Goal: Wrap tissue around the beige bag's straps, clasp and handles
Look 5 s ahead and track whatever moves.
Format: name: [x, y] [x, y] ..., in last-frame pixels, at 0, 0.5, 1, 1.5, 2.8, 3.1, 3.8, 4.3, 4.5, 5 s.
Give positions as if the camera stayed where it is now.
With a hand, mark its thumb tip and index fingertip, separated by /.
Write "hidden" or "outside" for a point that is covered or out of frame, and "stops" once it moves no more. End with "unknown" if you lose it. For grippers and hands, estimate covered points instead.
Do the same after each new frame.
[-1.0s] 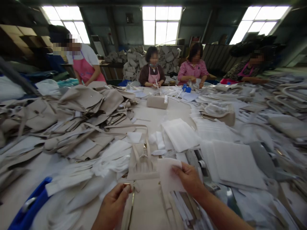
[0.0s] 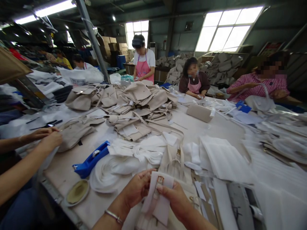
beige handbag: [174, 198] [174, 199] [173, 208] [174, 212] hidden hidden [178, 207] [178, 206] [178, 210] [175, 225]
white tissue sheet: [158, 197] [160, 199] [161, 193] [165, 194] hidden hidden [181, 211] [182, 209] [182, 208] [167, 207]
right hand: [159, 188]/[155, 181] [161, 193]/[159, 186] [168, 192]/[162, 193] [171, 194]/[167, 189] outside outside [179, 204]/[182, 216] [182, 211]/[181, 213] [182, 209]/[182, 200] [171, 193]/[173, 203]

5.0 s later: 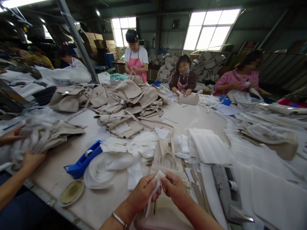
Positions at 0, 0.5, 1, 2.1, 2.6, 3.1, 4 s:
beige handbag: [164, 201] [164, 207] [163, 205] hidden hidden [173, 203] [164, 197]
white tissue sheet: [156, 187] [158, 189] [161, 192] hidden hidden [161, 186] [165, 187]
left hand: [158, 177]/[164, 185] [158, 182]/[165, 189] [157, 196]/[164, 201] unknown
right hand: [161, 177]/[163, 186] [162, 179]/[163, 186] [158, 198]/[156, 195] unknown

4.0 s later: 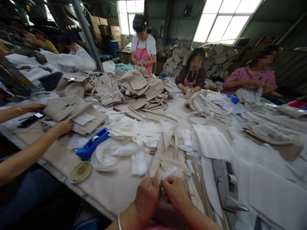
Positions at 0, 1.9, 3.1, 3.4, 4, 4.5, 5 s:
beige handbag: [167, 182] [170, 167] [182, 193] [186, 201] [198, 205] [199, 193] [192, 178]
white tissue sheet: [166, 174] [152, 166] [162, 170] stops
white tissue sheet: hidden hidden [156, 141] [187, 181] [203, 183] [204, 174] [208, 176]
left hand: [156, 183]/[160, 174] [148, 160]/[148, 165] [150, 127]/[147, 130] [187, 161]/[183, 159] [215, 173]/[208, 172] [209, 162]/[207, 164] [213, 164]/[218, 168]

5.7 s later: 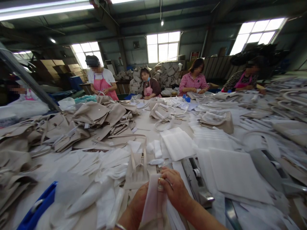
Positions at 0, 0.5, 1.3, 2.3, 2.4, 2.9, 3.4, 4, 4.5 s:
beige handbag: [143, 204] [142, 208] [139, 210] [132, 205] [133, 206] [134, 204] [138, 200] [140, 197] [139, 197]
white tissue sheet: [153, 198] [152, 198] [154, 198] [158, 195] [157, 197] [159, 199] [161, 191] [165, 189] [165, 191]
left hand: [160, 187]/[166, 185] [150, 186]/[160, 187] [149, 183]/[160, 187] [156, 183]/[161, 192] [155, 183]/[160, 194] [161, 190]/[166, 195] [164, 189]/[167, 189] [166, 192]/[167, 200] [167, 193]/[167, 200]
right hand: [161, 179]/[160, 183] [162, 180]/[160, 185] [159, 181]/[157, 186] [166, 176]/[160, 171] [166, 182]/[161, 174] [158, 189]/[153, 183] unknown

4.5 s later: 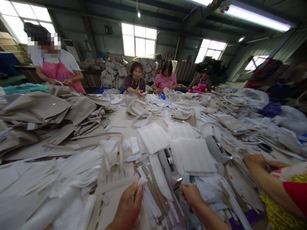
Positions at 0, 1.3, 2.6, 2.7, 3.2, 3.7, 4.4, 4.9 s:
beige handbag: [113, 200] [111, 210] [114, 209] [114, 210] [113, 210] [117, 203] [116, 204] [111, 220]
white tissue sheet: [141, 185] [147, 188] [145, 193] [145, 193] [147, 192] [147, 187] [151, 188] [155, 191]
left hand: [144, 186]/[143, 193] [143, 193]/[147, 193] [143, 197]/[146, 208] [144, 198]/[145, 207] [144, 202]/[149, 207] [142, 197]/[144, 208] [144, 199]/[144, 209] [145, 205]/[147, 212]
right hand: [181, 188]/[181, 193] [147, 192]/[146, 193] [145, 178]/[147, 185] [145, 181]/[146, 187] [142, 196]/[143, 197] [165, 175]/[163, 176] [182, 186]/[182, 192] [157, 198]/[159, 209]

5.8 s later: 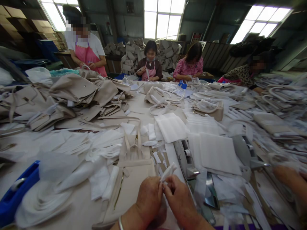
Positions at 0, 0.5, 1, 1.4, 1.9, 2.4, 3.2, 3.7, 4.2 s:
beige handbag: [133, 187] [133, 187] [130, 183] [133, 185] [135, 172] [127, 167] [131, 211] [123, 194] [108, 195]
white tissue sheet: [168, 174] [161, 173] [157, 176] [148, 174] [148, 174] [146, 169] [149, 185] [149, 185] hidden
left hand: [160, 184]/[163, 188] [158, 183]/[162, 188] [154, 174]/[157, 189] [131, 153]/[132, 154] [139, 130]/[140, 130] [125, 96]/[127, 98] outside [89, 198]/[102, 180] outside
right hand: [166, 186]/[164, 185] [160, 180]/[164, 183] [157, 181]/[157, 189] [162, 172]/[162, 176] unknown

